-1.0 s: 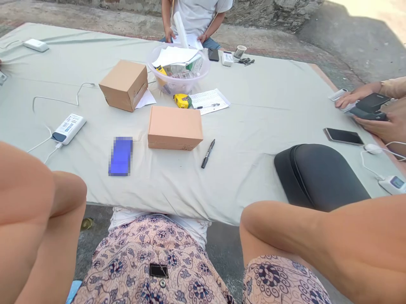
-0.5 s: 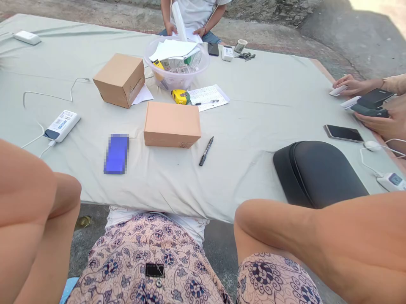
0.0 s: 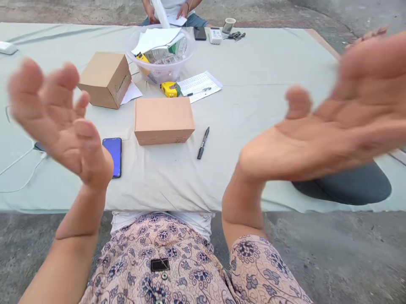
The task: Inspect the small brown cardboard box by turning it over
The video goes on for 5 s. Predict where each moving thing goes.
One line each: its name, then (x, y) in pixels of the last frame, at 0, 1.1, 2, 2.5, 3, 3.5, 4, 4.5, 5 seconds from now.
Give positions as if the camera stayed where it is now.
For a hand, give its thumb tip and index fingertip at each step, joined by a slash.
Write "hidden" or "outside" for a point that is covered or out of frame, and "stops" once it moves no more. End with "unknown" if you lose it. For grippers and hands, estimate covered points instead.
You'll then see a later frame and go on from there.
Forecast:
small brown cardboard box with scribbles: (164, 120) (160, 136) (157, 131) (175, 129) (165, 132) (165, 129) (144, 128) (166, 133) (163, 134)
left hand: (108, 118)/(71, 88) (155, 150)/(138, 139) (133, 147)/(121, 139) (140, 149)/(141, 143) (146, 151)/(147, 147) (161, 152)/(151, 130) (116, 146)/(115, 136) (131, 141)/(133, 138) (133, 142)/(133, 135)
right hand: (201, 143)/(205, 124) (169, 148)/(185, 137) (189, 143)/(188, 129) (198, 150)/(195, 139) (186, 153)/(185, 144) (181, 154)/(193, 139) (170, 153)/(174, 131) (182, 143)/(185, 135) (185, 143)/(186, 129)

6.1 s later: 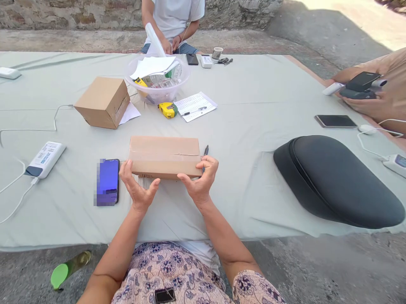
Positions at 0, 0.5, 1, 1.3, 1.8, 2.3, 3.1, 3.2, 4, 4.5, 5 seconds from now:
small brown cardboard box with scribbles: (164, 157) (160, 157) (149, 163) (147, 157) (174, 151) (168, 151) (160, 151) (160, 151) (160, 159) (157, 166) (160, 168)
left hand: (158, 180)/(129, 161) (149, 174)/(128, 162) (119, 176)/(110, 170) (108, 171)/(106, 169) (136, 168)/(135, 168) (136, 170)/(137, 166) (153, 166)/(157, 162) (153, 165)/(157, 162) (140, 167)/(143, 155) (158, 199)/(140, 158) (156, 190)/(155, 167)
right hand: (177, 175)/(197, 168) (192, 170)/(194, 164) (186, 176)/(183, 157) (189, 175)/(184, 152) (200, 178)/(203, 149) (182, 171)/(178, 161) (175, 165)/(166, 163) (175, 166)/(166, 164) (182, 176)/(185, 156) (184, 189)/(178, 177) (183, 174)/(179, 141)

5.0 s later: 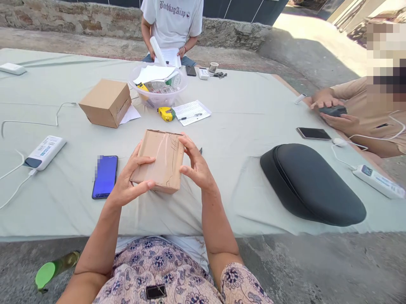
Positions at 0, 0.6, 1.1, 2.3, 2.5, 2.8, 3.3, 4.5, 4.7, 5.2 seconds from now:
small brown cardboard box with scribbles: (159, 160) (159, 166) (148, 166) (154, 154) (151, 153) (154, 154) (152, 161) (153, 159) (155, 155) (155, 153)
left hand: (154, 180)/(154, 160) (151, 186)/(152, 169) (129, 185)/(129, 168) (129, 173)/(128, 166) (121, 171)/(123, 164) (116, 168)/(122, 162) (111, 167)/(121, 164) (127, 165)/(120, 159) (131, 158)/(124, 155) (133, 157)/(122, 153)
right hand: (179, 167)/(177, 139) (189, 139)/(188, 150) (179, 150)/(172, 157) (149, 174)/(159, 159) (162, 172)/(166, 161) (177, 172)/(182, 162) (180, 177)/(179, 166) (192, 160)/(190, 146) (178, 166)/(188, 149) (178, 160)/(182, 147)

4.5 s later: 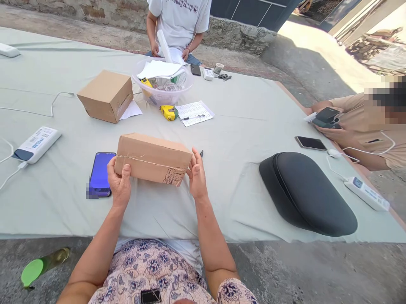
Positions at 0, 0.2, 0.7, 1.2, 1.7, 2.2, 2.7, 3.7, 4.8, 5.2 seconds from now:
small brown cardboard box with scribbles: (154, 159) (157, 155) (158, 152) (158, 152) (157, 150) (155, 151) (156, 150) (155, 151) (162, 147) (162, 147)
black marker pen: (201, 155) (201, 155) (201, 155) (201, 155) (201, 155) (196, 167) (227, 186) (234, 198) (196, 167) (196, 167)
smartphone with blue screen: (101, 174) (101, 174) (101, 174) (101, 174) (101, 174) (101, 174) (101, 174) (101, 174) (101, 174) (110, 178)
left hand: (127, 164)/(119, 157) (131, 157)/(123, 153) (134, 156)/(121, 151) (132, 156)/(122, 151) (132, 155)/(122, 149) (132, 156)/(121, 149) (132, 157)/(121, 151) (132, 157)/(121, 151) (106, 166)/(92, 160) (104, 171)/(102, 173)
right hand: (195, 163)/(192, 148) (180, 169)/(189, 151) (180, 162)/(185, 148) (179, 157)/(184, 149) (182, 161)/(181, 148) (203, 168)/(194, 160) (216, 180)/(220, 178) (220, 189)/(219, 182) (203, 172)/(202, 160) (206, 171)/(205, 162)

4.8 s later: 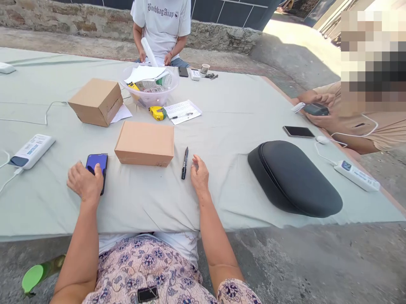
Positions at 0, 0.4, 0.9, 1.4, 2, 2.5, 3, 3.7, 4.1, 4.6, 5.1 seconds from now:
small brown cardboard box with scribbles: (145, 144) (145, 144) (145, 144) (145, 144) (145, 144) (145, 144) (145, 144) (151, 141) (150, 150) (155, 149) (154, 148)
smartphone with blue screen: (96, 173) (103, 178) (109, 182) (130, 181) (161, 180) (135, 175) (99, 175) stops
left hand: (98, 167)/(85, 162) (97, 172)/(96, 174) (98, 176)/(101, 176) unknown
right hand: (193, 167)/(192, 156) (195, 165)/(194, 157) (198, 165)/(196, 159) (177, 185)/(172, 180) (166, 206)/(162, 192) (165, 204)/(162, 192) (182, 172)/(179, 167) (177, 169)/(176, 158) (176, 175)/(185, 159) (180, 167)/(186, 159) (174, 169)/(186, 157)

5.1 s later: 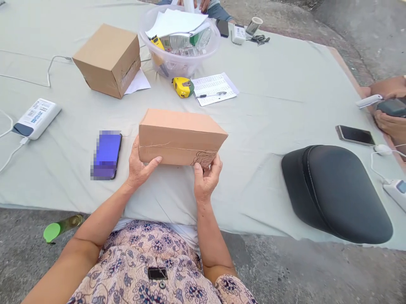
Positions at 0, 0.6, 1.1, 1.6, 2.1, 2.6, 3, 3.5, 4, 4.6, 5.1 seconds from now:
small brown cardboard box with scribbles: (181, 139) (180, 142) (169, 133) (167, 132) (170, 130) (183, 139) (179, 145) (176, 146) (177, 146) (171, 146) (171, 146)
left hand: (160, 158)/(143, 133) (168, 172)/(140, 140) (165, 169)/(144, 147) (165, 167)/(163, 156) (150, 165)/(147, 146) (147, 158)/(141, 148) (141, 165)/(141, 146) (141, 159)/(137, 141) (148, 161)/(142, 143) (150, 155)/(140, 140) (162, 164)/(138, 140)
right hand: (197, 164)/(212, 150) (169, 165)/(219, 152) (197, 158)/(216, 147) (194, 153)/(195, 141) (203, 148)/(210, 143) (210, 168)/(210, 160) (216, 169)/(206, 167) (204, 175)/(203, 163) (199, 173)/(211, 163) (203, 171)/(201, 167) (187, 169)/(211, 157)

